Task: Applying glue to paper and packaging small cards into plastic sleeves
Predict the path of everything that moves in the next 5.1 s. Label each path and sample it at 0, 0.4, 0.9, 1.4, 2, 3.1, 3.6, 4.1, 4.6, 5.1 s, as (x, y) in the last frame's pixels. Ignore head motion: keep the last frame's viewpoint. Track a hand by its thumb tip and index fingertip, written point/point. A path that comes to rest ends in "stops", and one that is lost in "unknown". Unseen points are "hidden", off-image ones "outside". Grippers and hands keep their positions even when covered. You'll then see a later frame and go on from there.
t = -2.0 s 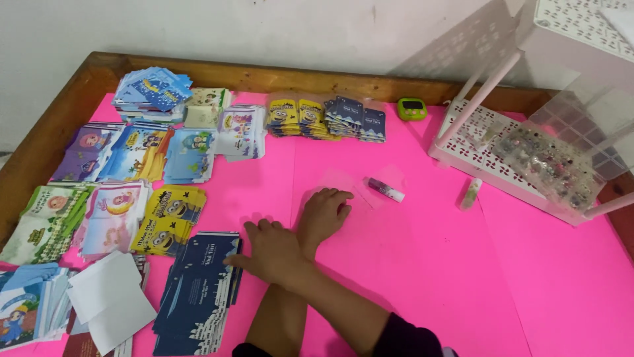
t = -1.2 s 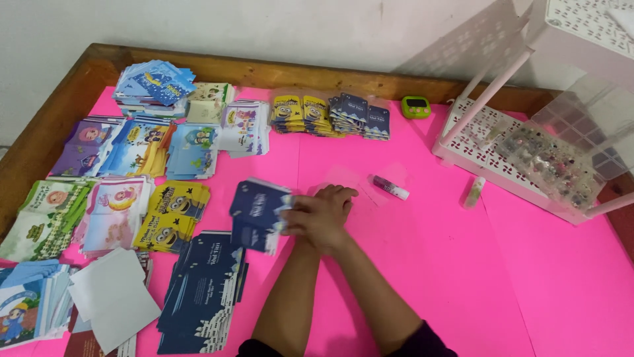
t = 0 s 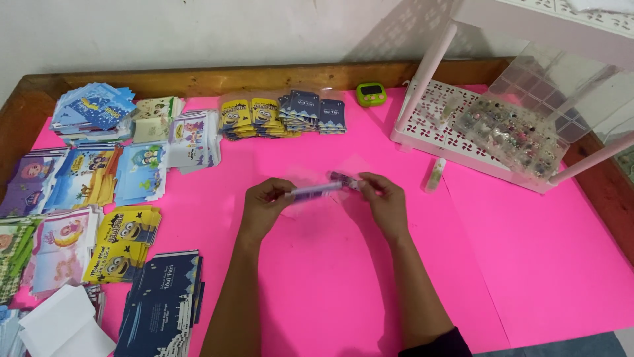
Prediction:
navy printed paper envelope: (315, 192) (317, 211) (321, 212) (322, 213) (322, 213) (317, 214) stops
purple and white glue stick: (345, 180) (347, 181) (356, 191) (345, 203) (344, 215) (332, 218) (312, 230) (306, 232) (306, 235) (317, 235)
left hand: (294, 198)/(293, 189) (288, 211)/(300, 215) (330, 229)/(329, 211) (332, 231)/(331, 211) (332, 233)/(332, 210) (310, 222)/(309, 194) (308, 221)/(311, 195) (304, 220)/(311, 195) (308, 221)/(312, 195) (310, 221)/(312, 195)
right hand: (360, 185)/(360, 174) (360, 193)/(359, 179) (365, 187)/(370, 172) (348, 205)/(348, 188) (346, 224)/(343, 208) (336, 219)/(337, 201) (314, 236)/(310, 221) (307, 241)/(302, 221) (303, 246)/(295, 228) (320, 246)/(308, 228)

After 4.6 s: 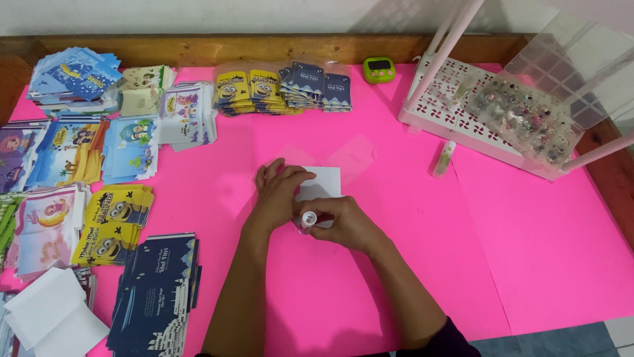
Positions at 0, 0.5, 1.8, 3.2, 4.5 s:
purple and white glue stick: (308, 221) (320, 221) (355, 224) (387, 170) (387, 170)
left hand: (309, 206)/(313, 178) (312, 206)/(314, 179) (311, 205)/(313, 179) (319, 235)/(328, 205) (320, 233)/(328, 205)
right hand: (305, 233)/(297, 214) (323, 233)/(310, 214) (365, 231)/(355, 216) (364, 217)/(360, 214) (344, 212)/(342, 205)

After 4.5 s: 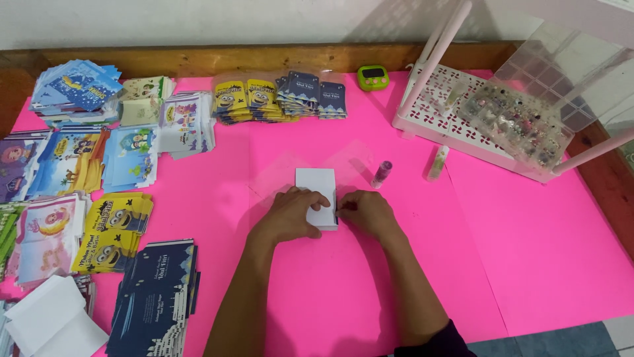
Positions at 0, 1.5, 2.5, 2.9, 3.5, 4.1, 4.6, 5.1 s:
left hand: (317, 237)/(325, 210) (322, 230)/(334, 198) (326, 219)/(331, 196) (316, 224)/(316, 183) (301, 228)/(303, 178) (301, 228)/(302, 172) (301, 197)/(294, 158) (292, 205)/(306, 176)
right hand: (341, 216)/(339, 209) (337, 224)/(342, 204) (332, 224)/(342, 205) (335, 225)/(343, 205) (333, 225)/(340, 190) (334, 227)/(341, 198) (335, 226)/(337, 200) (339, 226)/(341, 189)

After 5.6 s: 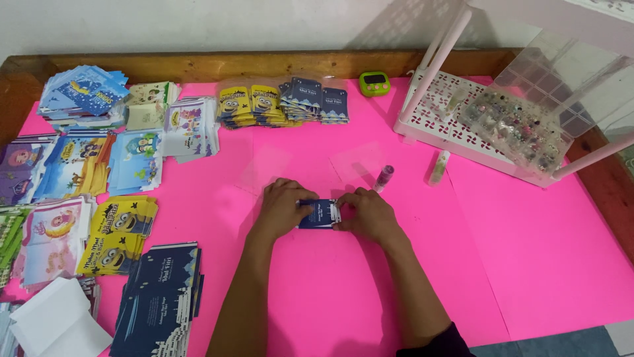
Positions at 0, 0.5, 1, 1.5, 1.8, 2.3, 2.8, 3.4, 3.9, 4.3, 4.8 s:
navy printed paper envelope: (319, 214) (320, 214) (322, 215) (318, 214) (318, 214) (318, 214) (318, 187) (315, 191) (295, 170) (255, 162) (225, 168)
left hand: (310, 208)/(317, 198) (308, 208)/(320, 199) (308, 212)/(326, 203) (295, 208)/(310, 201) (299, 206)/(309, 199) (306, 208)/(307, 199) (304, 181)/(295, 174) (302, 181)/(279, 159) (288, 176)/(253, 163) (245, 170)/(239, 157) (220, 179)/(219, 167)
right hand: (339, 228)/(339, 208) (338, 216)/(338, 200) (338, 217)/(336, 206) (342, 219)/(337, 204) (342, 219)/(339, 202) (337, 216)/(341, 198) (342, 195)/(344, 194) (324, 204)/(323, 206) (288, 235)/(281, 208) (279, 250)/(274, 214) (268, 241)/(271, 204)

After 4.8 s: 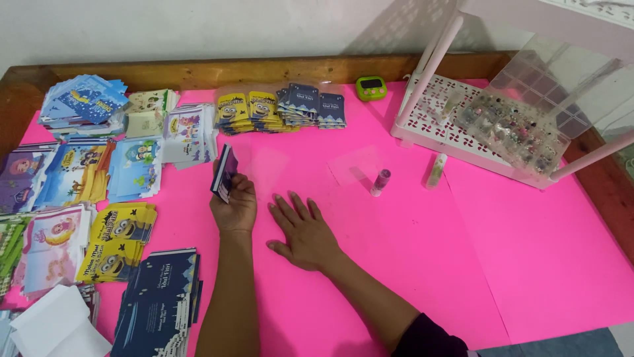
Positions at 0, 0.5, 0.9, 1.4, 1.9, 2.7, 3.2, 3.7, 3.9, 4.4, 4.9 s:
navy printed paper envelope: (225, 173) (231, 170) (264, 169) (275, 172) (297, 182) (309, 214) (310, 226) (294, 176) (299, 178) (312, 188) (311, 191)
clear plastic sleeve: (266, 171) (271, 172) (300, 200) (308, 215) (323, 197) (313, 218) (333, 249) (329, 235) stops
left hand: (219, 183)/(218, 172) (227, 177)/(219, 164) (256, 175)/(228, 158) (271, 179)/(271, 168) (291, 180)/(298, 180) (316, 216)/(311, 214) (320, 227)/(314, 224) (291, 188)/(270, 155) (295, 185)/(283, 161) (309, 196)/(302, 170) (306, 198)/(304, 176)
right hand: (268, 245)/(270, 208) (259, 218)/(270, 188) (294, 219)/(300, 215) (313, 223)/(328, 198) (340, 203)/(357, 182) (341, 200)/(321, 214) (323, 227)/(317, 219) (319, 223)/(321, 205) (319, 220)/(321, 205) (317, 220)/(323, 212) (321, 215)/(326, 206)

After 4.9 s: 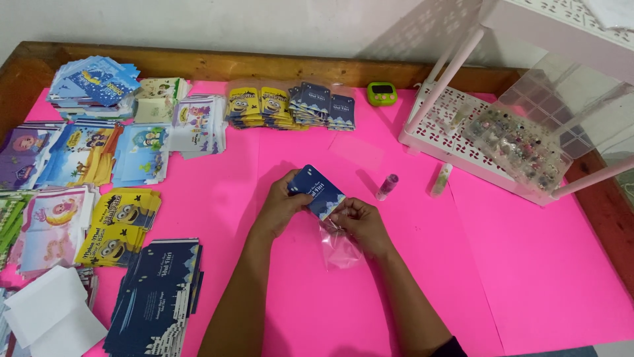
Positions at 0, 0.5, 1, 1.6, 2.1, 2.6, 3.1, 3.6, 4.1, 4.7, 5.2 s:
navy printed paper envelope: (317, 192) (316, 195) (317, 199) (318, 200) (318, 205) (318, 210) (317, 210) (317, 216) (322, 207) (326, 207) (332, 221)
clear plastic sleeve: (339, 241) (338, 241) (342, 239) (341, 241) (340, 243) (341, 246) (343, 244) (349, 249) (340, 244) (339, 246) (337, 239)
left hand: (311, 199)/(311, 176) (310, 201)/(313, 181) (318, 204)/(314, 192) (318, 203)/(315, 178) (318, 208)/(316, 199) (317, 200)/(315, 194) (315, 202)/(317, 193) (314, 209)/(317, 201) (315, 193)/(315, 174) (314, 191)/(319, 180) (322, 200)/(326, 195)
right hand: (326, 217)/(331, 209) (326, 213)/(330, 208) (328, 214)/(334, 205) (328, 217)/(332, 211) (330, 219)/(335, 194) (326, 221)/(331, 200) (327, 223)/(332, 199) (336, 222)/(333, 202) (330, 213)/(330, 197) (329, 222)/(331, 198) (331, 223)/(335, 196)

